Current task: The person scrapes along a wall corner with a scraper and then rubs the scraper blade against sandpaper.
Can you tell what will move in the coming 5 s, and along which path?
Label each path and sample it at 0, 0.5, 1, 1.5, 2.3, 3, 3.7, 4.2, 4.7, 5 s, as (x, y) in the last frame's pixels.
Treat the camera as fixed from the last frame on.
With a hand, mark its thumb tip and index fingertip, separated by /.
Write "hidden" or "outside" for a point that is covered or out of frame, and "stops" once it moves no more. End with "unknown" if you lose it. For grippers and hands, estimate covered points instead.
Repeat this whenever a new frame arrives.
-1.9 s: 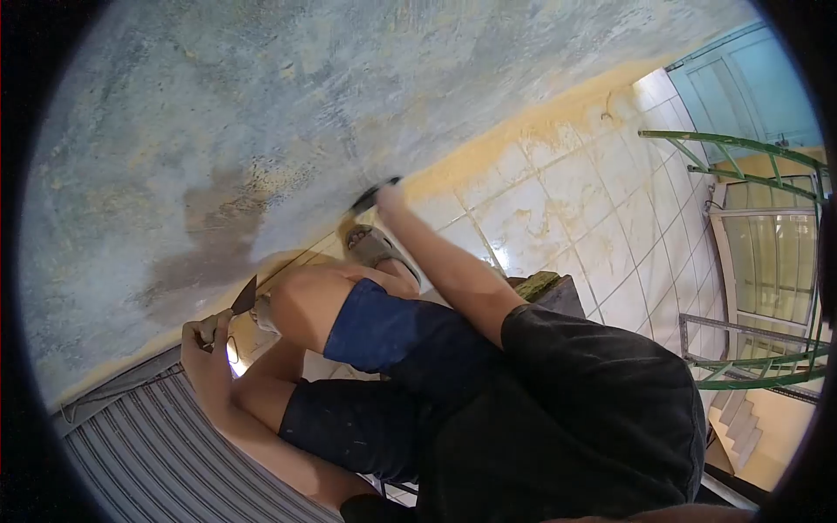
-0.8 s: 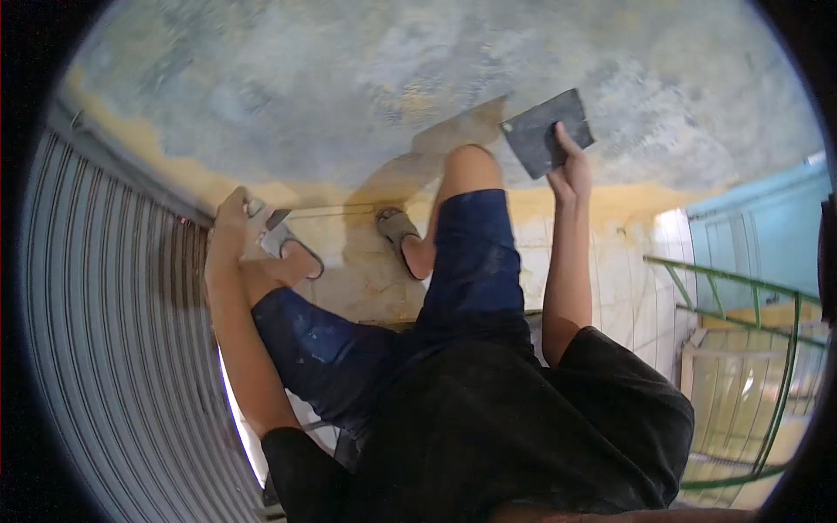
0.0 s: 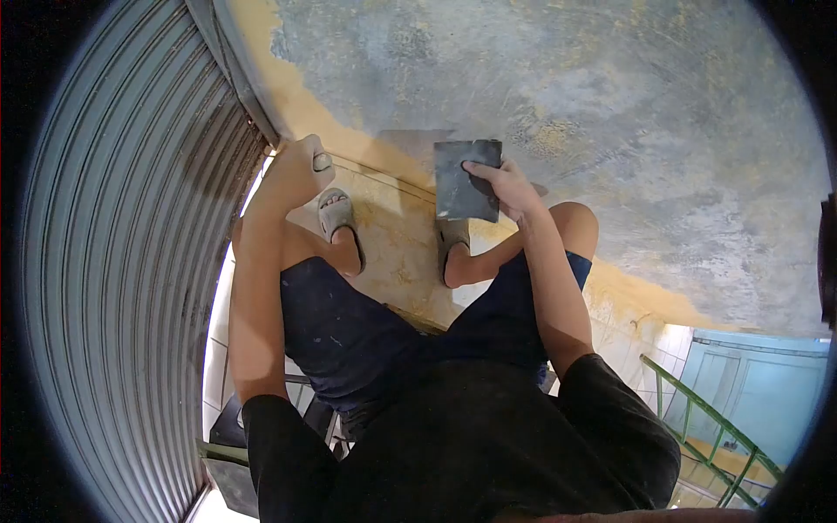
metal paint scraper: (322, 162) (352, 163) (374, 179) (339, 157) (253, 160) (338, 125) (349, 146) (330, 121) (357, 119) (360, 123)
dark gray sandpaper sheet: (467, 180) (421, 214) (405, 227) (401, 201) (318, 209) (325, 208) (377, 218) (181, 339) (260, 466) (261, 467)
left hand: (331, 170)/(316, 161) (360, 167)/(343, 157) (385, 187)/(368, 170) (350, 164)/(334, 147) (300, 168)/(290, 151) (320, 163)/(317, 156) (348, 174)/(350, 173) (146, 360)/(137, 348) (246, 489)/(235, 486) (212, 478)/(201, 480)
right hand: (469, 162)/(464, 162) (413, 202)/(408, 191) (378, 214)/(369, 160) (355, 191)/(334, 155) (288, 138)/(296, 146) (350, 127)/(350, 116) (364, 141)/(376, 143) (341, 123)/(358, 126) (367, 117)/(383, 123) (372, 124)/(385, 127)

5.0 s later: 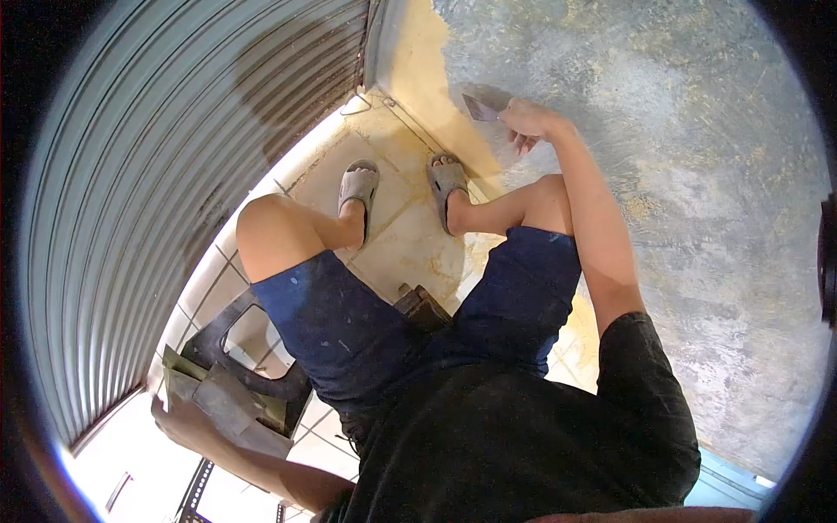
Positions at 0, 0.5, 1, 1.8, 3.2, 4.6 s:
metal paint scraper: (492, 112) (463, 103) (453, 96) (449, 103) (446, 99) (455, 107)
left hand: (174, 397)/(158, 394) (450, 113)/(444, 123) (445, 100)/(435, 109) (318, 118)/(302, 113) (338, 121)/(324, 112) (346, 119)/(334, 115)
right hand: (504, 120)/(510, 128) (467, 114)/(463, 116) (452, 122)/(455, 121) (448, 113)/(454, 107) (447, 111)/(451, 101) (452, 120)/(452, 114)

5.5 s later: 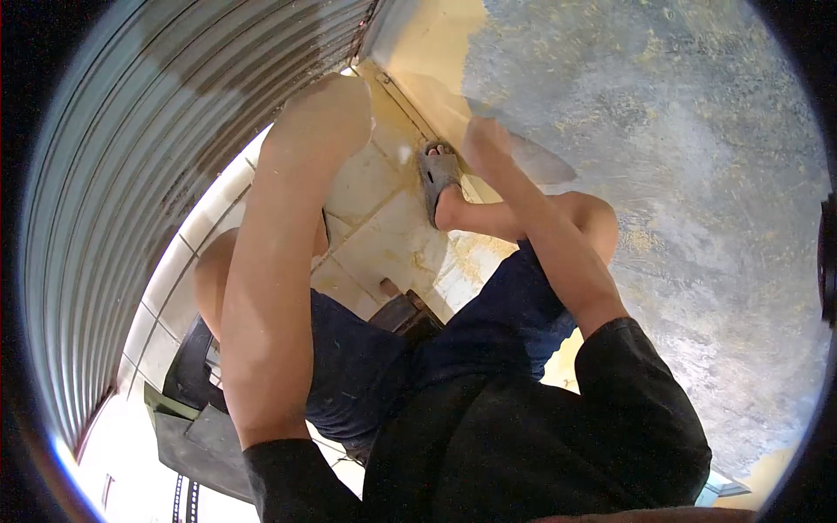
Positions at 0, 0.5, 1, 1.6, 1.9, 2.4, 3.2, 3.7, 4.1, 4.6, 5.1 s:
metal paint scraper: (475, 115) (479, 127) (485, 150) (492, 148) (484, 145) (486, 142) (477, 131) stops
left hand: (356, 118)/(341, 111) (360, 117)/(335, 106) (349, 121)/(332, 104) (375, 130)/(350, 107) (366, 126)/(345, 103) (349, 119)/(333, 98) (353, 123)/(339, 99) (351, 127)/(333, 105) (348, 123)/(332, 107) (344, 130)/(328, 110) (339, 128)/(325, 109)
right hand: (473, 134)/(475, 134) (474, 156)/(477, 152) (486, 174)/(492, 183) (481, 164)/(477, 168) (474, 156)/(469, 161) (469, 160)/(466, 158) (468, 144)/(464, 145) (468, 136)/(462, 140) (463, 141)/(461, 142) (457, 141)/(455, 139) (463, 152)/(457, 150)

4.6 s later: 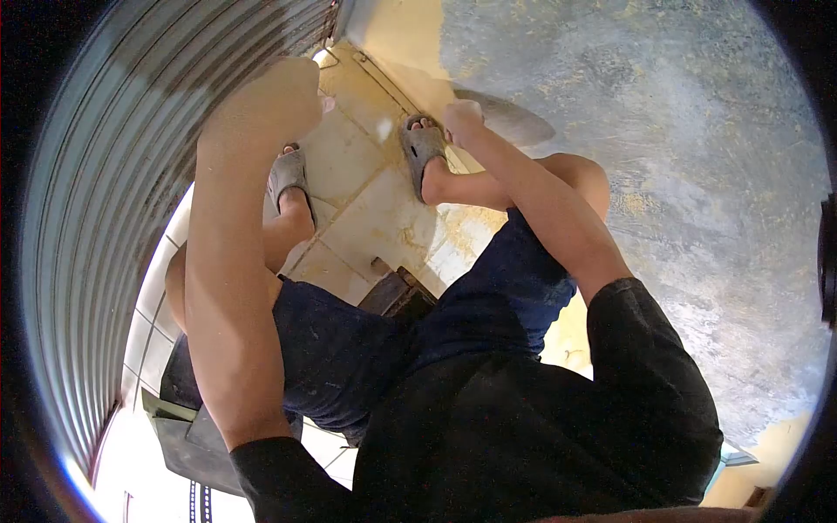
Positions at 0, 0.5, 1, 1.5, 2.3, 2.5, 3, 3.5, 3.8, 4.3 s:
metal paint scraper: (456, 95) (456, 100) (459, 102) (465, 108) (468, 111) (464, 111) (467, 115) (470, 115) (467, 113) (462, 109)
left hand: (315, 104)/(299, 86) (310, 103)/(295, 86) (314, 105)/(298, 87) (318, 102)/(303, 85) (330, 100)/(307, 88) (329, 100)/(309, 87) (328, 102)/(312, 95) (333, 105)/(314, 93) (332, 105)/(313, 92) (340, 107)/(316, 95)
right hand: (438, 111)/(436, 109) (445, 123)/(439, 122) (447, 119)/(443, 121) (457, 136)/(458, 137) (455, 124)/(451, 126) (456, 128)/(453, 129) (458, 125)/(454, 127) (460, 141)/(460, 140) (451, 125)/(449, 125) (448, 129)/(450, 131)

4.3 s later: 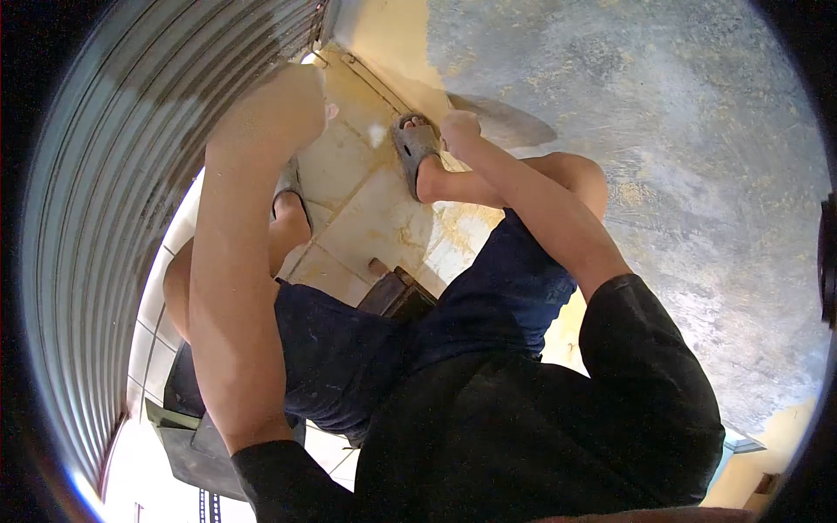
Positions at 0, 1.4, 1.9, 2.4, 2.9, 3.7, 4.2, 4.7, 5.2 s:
metal paint scraper: (452, 106) (488, 153) (483, 153) stops
left hand: (326, 110)/(302, 100) (395, 73)/(374, 53) (389, 80)/(368, 63) (377, 86)/(331, 84) (356, 80)/(327, 62) (340, 95)/(314, 80) (342, 100)/(318, 80) stops
right hand: (439, 127)/(441, 129) (487, 168)/(485, 164) (479, 168)/(477, 165) stops

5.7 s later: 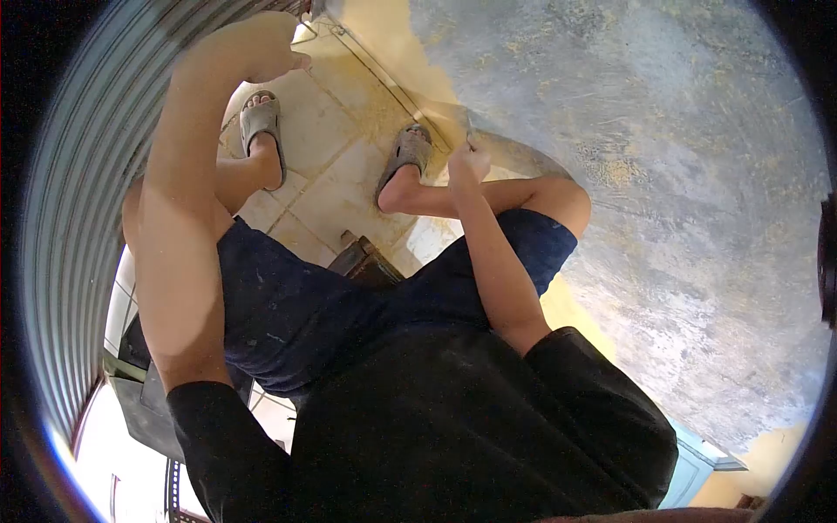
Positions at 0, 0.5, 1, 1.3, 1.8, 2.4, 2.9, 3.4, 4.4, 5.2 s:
metal paint scraper: (469, 132) (463, 132) (458, 126) (461, 127) (454, 124) (452, 119) stops
left hand: (301, 55)/(281, 39) (301, 62)/(279, 46) (301, 63)/(284, 42) (302, 64)/(284, 43) (308, 67)/(286, 49) (304, 71)/(285, 52) (306, 67)/(293, 44) (302, 70)/(287, 52) stops
right hand: (464, 142)/(464, 139) (463, 141)/(464, 141) (456, 136)/(458, 136) (457, 133)/(456, 132) (455, 136)/(453, 134) (454, 132)/(452, 129) stops

